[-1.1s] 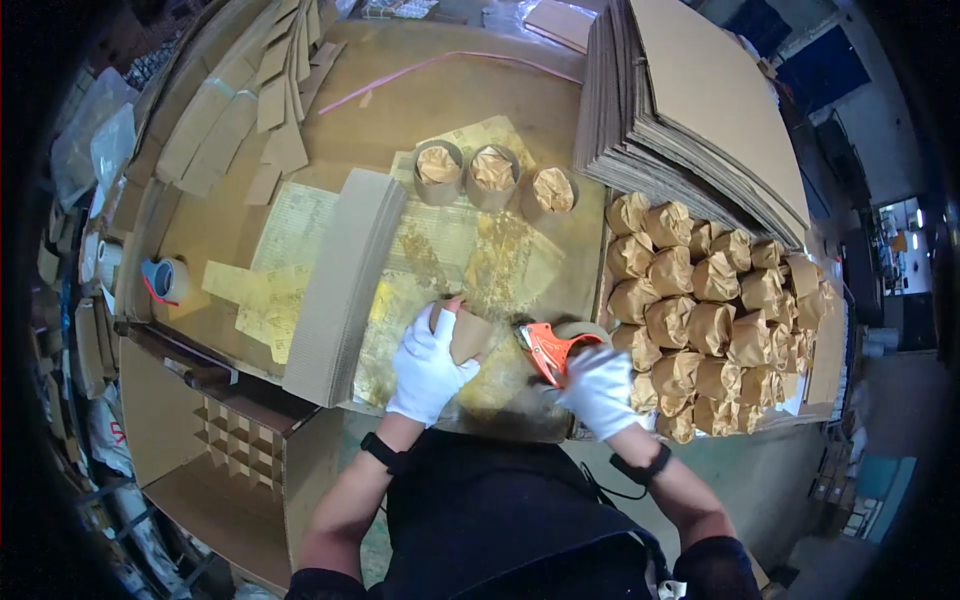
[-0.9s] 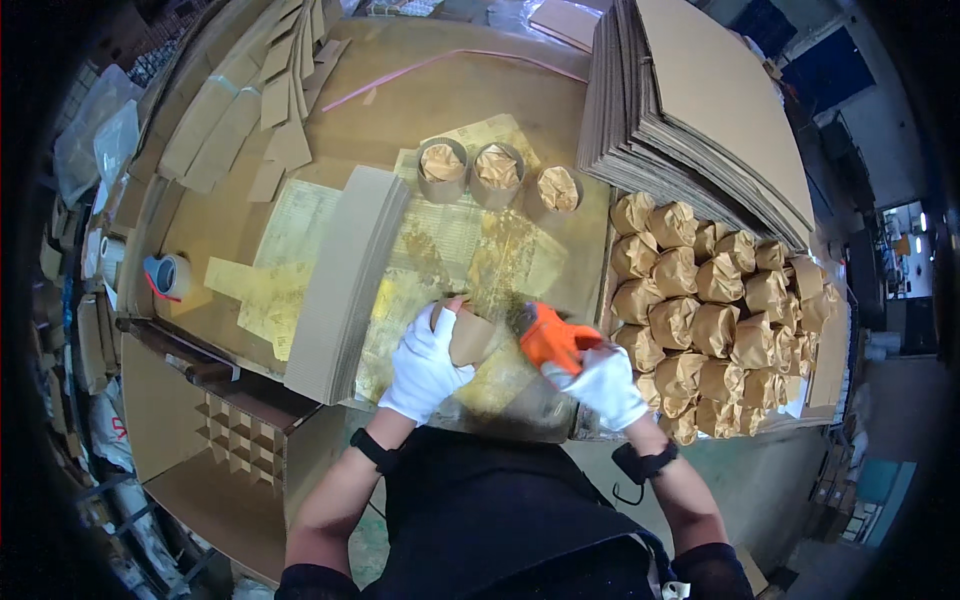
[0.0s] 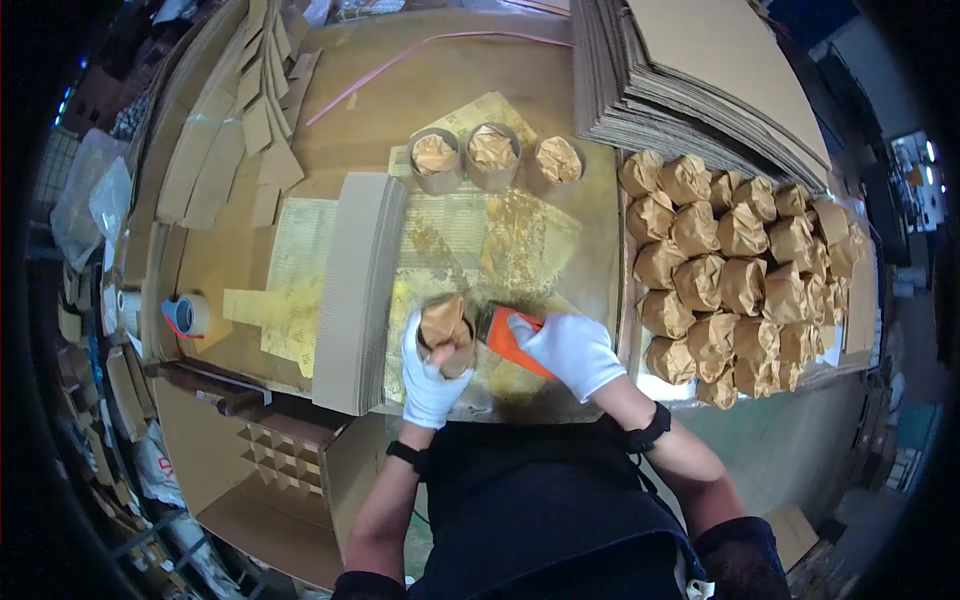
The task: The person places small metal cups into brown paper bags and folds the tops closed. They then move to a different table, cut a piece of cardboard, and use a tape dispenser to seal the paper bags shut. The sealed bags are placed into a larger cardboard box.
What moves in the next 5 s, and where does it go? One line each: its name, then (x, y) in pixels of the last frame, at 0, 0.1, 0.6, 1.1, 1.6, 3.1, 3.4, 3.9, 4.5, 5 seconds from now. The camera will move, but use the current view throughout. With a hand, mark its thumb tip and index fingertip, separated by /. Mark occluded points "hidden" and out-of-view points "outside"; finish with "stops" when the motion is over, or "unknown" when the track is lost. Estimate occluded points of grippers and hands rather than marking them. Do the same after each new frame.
orange tape dispenser: (516, 339) (522, 328) (590, 334) (602, 333) (602, 333) (602, 333) (602, 333) (582, 320) (553, 343) (582, 306)
paper-wrapped cup in cardboard sleeve: (446, 333) (447, 340) (553, 241) (605, 160) stops
brown paper-wrapped cup: (786, 294) (786, 294) (786, 294) (786, 294) (786, 287) (474, 323) (480, 332) (497, 326) (468, 326) (461, 365)
corrugated cardboard strip: (351, 289) (351, 289) (351, 289) (351, 289) (350, 269) (476, 328) (479, 335) (505, 331) (472, 329) (463, 372)
left hand: (471, 365)/(449, 342) (470, 380)/(448, 353) (558, 283)/(569, 223) (580, 205)/(590, 156) (344, 377)/(316, 324) (469, 317)/(447, 288) (496, 355)/(467, 289) (509, 358)/(486, 298) (481, 346)/(461, 299) (476, 396)/(461, 362)
right hand: (512, 327)/(553, 333) (519, 325)/(560, 330) (586, 359)/(600, 350) (696, 278)/(710, 298) (779, 308)/(801, 256) (454, 294)/(481, 294) (481, 314)/(512, 326) (584, 355)/(607, 355) (549, 331)/(573, 345) (553, 333)/(588, 326)

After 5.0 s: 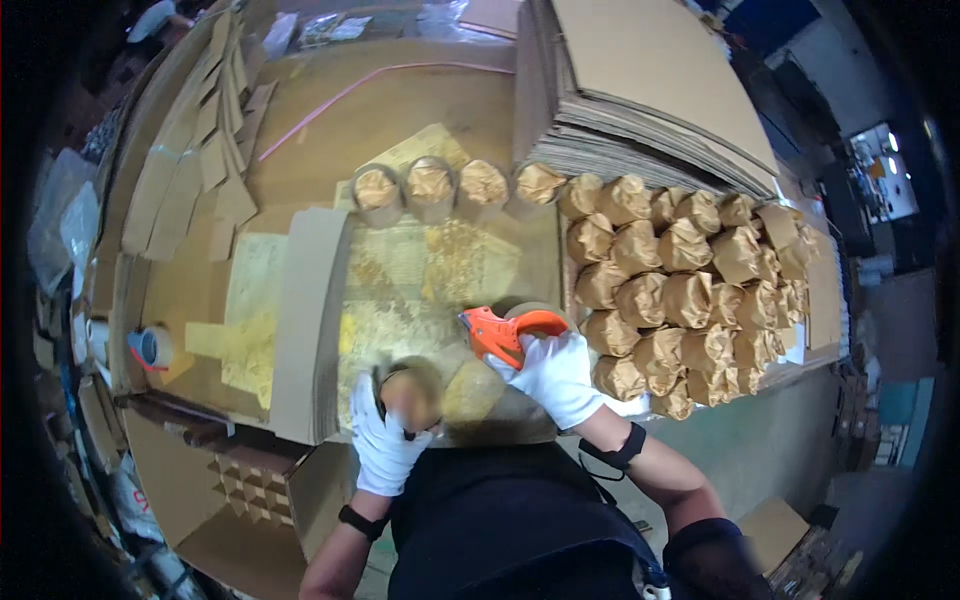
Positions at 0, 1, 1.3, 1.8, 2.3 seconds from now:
orange tape dispenser: (514, 333) (528, 352) stops
brown paper-wrapped cup: (408, 394) (369, 239) stops
corrugated cardboard strip: (410, 402) (368, 259) stops
brown paper-wrapped cup: (737, 255) (716, 254) (466, 359) (405, 344) (411, 358)
corrugated cardboard strip: (306, 321) (350, 291) (408, 351) (393, 327) (414, 362)
left hand: (427, 424)/(407, 393) (364, 398)/(337, 356) (430, 442)/(438, 422) (383, 343)/(369, 325) (394, 356)/(373, 331)
right hand: (494, 359)/(530, 349) (727, 264)/(734, 231) (470, 361)/(465, 327) (406, 303)/(418, 290) (385, 323)/(413, 327)

